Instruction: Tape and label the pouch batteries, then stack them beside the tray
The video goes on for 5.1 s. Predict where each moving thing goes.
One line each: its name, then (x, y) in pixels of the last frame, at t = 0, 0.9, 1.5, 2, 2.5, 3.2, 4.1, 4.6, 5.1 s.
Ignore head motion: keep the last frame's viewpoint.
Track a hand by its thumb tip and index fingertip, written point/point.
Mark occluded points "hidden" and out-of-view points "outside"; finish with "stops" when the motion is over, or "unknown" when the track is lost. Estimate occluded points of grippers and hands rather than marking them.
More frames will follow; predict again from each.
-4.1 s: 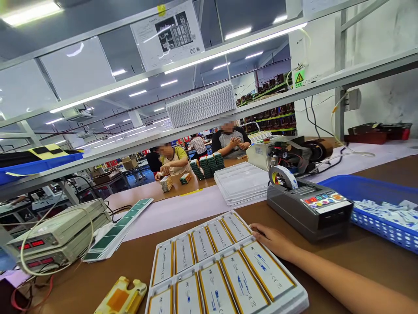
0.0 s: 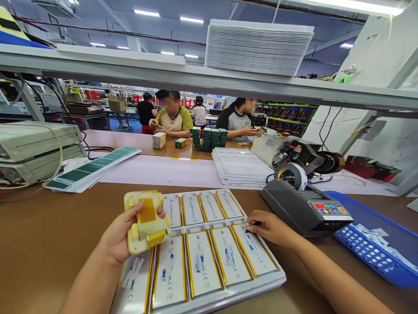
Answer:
yellow plastic battery jig: (148, 220) (139, 218) (142, 216) (142, 215) (143, 215) (142, 218) (140, 219) stops
black tweezers: (256, 223) (249, 208) (252, 222) (253, 224) (253, 223) (237, 230) (234, 246) (209, 236) (210, 244)
bunch of white 3M tape liners: (251, 243) (251, 243) (251, 243) (251, 243) (253, 244) (232, 252) (242, 270) (208, 261) (208, 268)
left hand: (148, 207)/(158, 205) (139, 206)/(148, 201) (143, 205)/(151, 200) (144, 206)/(151, 201) (144, 205)/(152, 202) (142, 206)/(151, 203) (142, 207)/(150, 207) stops
right hand: (249, 226)/(249, 227) (245, 206)/(243, 212) (246, 229)/(247, 229) (249, 233)/(251, 232) (249, 232)/(251, 233) (229, 241)/(231, 239) (228, 265)/(230, 255) (205, 255)/(206, 248) (204, 260)/(207, 252)

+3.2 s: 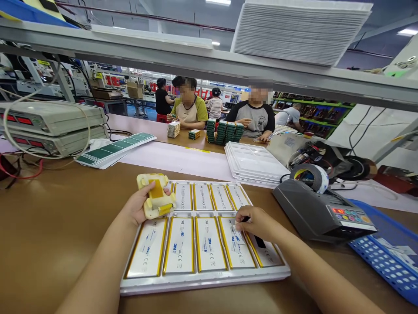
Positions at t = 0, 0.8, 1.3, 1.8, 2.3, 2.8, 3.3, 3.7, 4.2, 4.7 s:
black tweezers: (244, 220) (240, 232) (216, 221) (217, 228) (214, 224) (206, 231) (190, 224) (189, 224) (190, 229) (188, 231)
bunch of white 3M tape liners: (237, 238) (247, 254) (214, 242) (214, 247) (209, 245) (207, 253) (185, 245) (184, 251) stops
left hand: (158, 185)/(165, 184) (157, 186)/(163, 188) (155, 187)/(162, 189) stops
right hand: (235, 228)/(237, 227) (234, 248)/(235, 240) (211, 237)/(213, 231) (210, 241)/(213, 235) (206, 236)/(209, 231) (195, 248)/(202, 240) (182, 238)/(183, 234) (179, 244)/(183, 240) (181, 245)/(186, 239) (179, 249)/(186, 241)

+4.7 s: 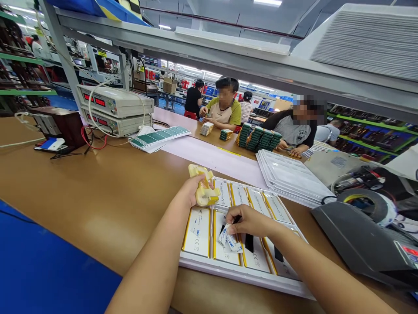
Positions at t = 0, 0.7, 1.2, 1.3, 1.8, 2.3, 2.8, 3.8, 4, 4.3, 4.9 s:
yellow plastic battery jig: (204, 186) (204, 185) (204, 185) (204, 185) (204, 185) (204, 179) (202, 181) (192, 177) stops
black tweezers: (236, 221) (244, 231) (242, 242) (241, 244) (246, 250) outside outside (209, 207) (207, 203) (207, 202) (207, 208)
bunch of white 3M tape liners: (229, 240) (235, 253) (235, 260) (234, 261) (235, 263) outside hidden hidden hidden hidden hidden
left hand: (206, 176)/(210, 180) (206, 176)/(210, 180) (206, 176)/(210, 180) (206, 176)/(211, 180) (207, 175)/(211, 178) (206, 170)/(212, 170) (206, 174)/(210, 173) (191, 168)/(198, 168) stops
right hand: (228, 234)/(231, 229) (236, 243)/(238, 238) (236, 256)/(238, 247) (236, 255)/(237, 249) (246, 258)/(242, 256) outside outside (200, 217)/(204, 213) (198, 212)/(201, 209) (198, 210)/(203, 206) (197, 219)/(203, 212)

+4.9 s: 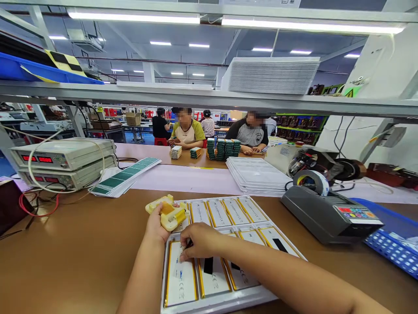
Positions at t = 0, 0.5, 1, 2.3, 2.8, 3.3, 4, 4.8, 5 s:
black tweezers: (188, 244) (315, 207) hidden (296, 225) (288, 224) (290, 227) stops
single white 3M tape liner: (179, 268) (295, 215) hidden hidden hidden hidden hidden hidden hidden
left hand: (165, 204)/(172, 200) (166, 204)/(172, 200) (167, 204)/(171, 199) (170, 201)/(175, 198) (172, 201)/(174, 198) stops
right hand: (179, 263)/(185, 251) (305, 212)/(308, 215) unknown

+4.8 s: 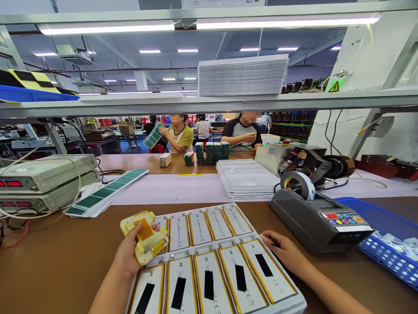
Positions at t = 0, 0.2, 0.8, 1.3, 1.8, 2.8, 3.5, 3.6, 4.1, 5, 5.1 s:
right hand: (263, 238)/(260, 243) (262, 238)/(259, 242) (262, 242)/(253, 236) (262, 242)/(253, 237) (262, 242)/(253, 237) (262, 242)/(255, 238) (263, 245)/(256, 238) (263, 247)/(257, 238) stops

